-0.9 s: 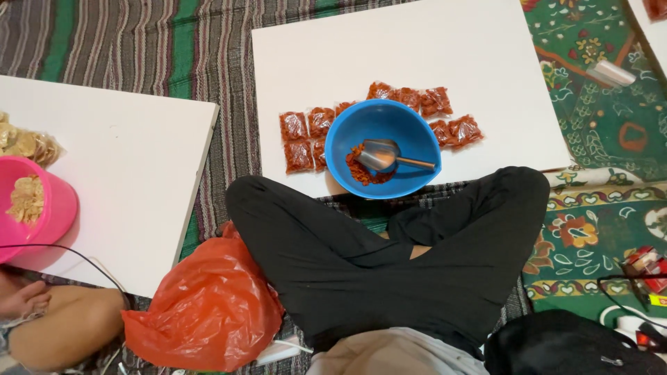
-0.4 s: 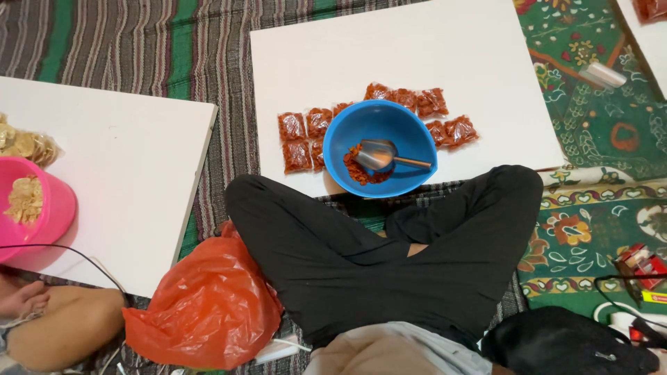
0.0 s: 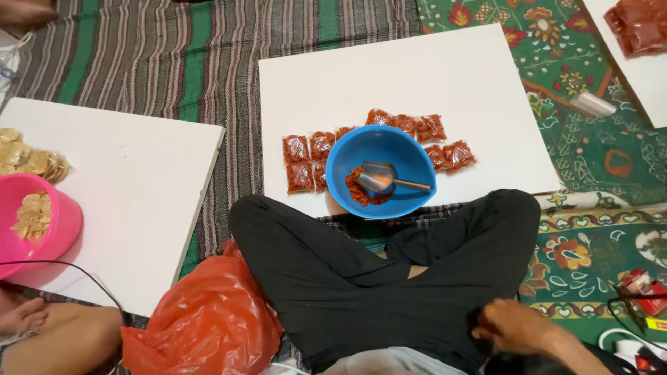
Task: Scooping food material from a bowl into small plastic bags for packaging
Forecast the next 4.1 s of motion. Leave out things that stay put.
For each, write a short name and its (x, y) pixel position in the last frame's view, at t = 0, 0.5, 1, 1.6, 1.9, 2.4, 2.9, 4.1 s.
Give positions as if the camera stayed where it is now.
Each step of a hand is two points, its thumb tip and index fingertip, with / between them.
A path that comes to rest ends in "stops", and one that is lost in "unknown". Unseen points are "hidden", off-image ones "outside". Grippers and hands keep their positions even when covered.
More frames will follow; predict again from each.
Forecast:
small clear plastic bag: hidden (354, 248) (363, 189) (341, 175) (349, 163) (361, 180) (351, 176) (367, 170)
right hand: (480, 334)/(488, 335) (366, 289)/(376, 214) (397, 172)/(409, 147) (350, 180)/(348, 151) (400, 147)/(408, 105) (384, 170)/(384, 157) (347, 195)/(353, 187) (381, 177)/(377, 170)

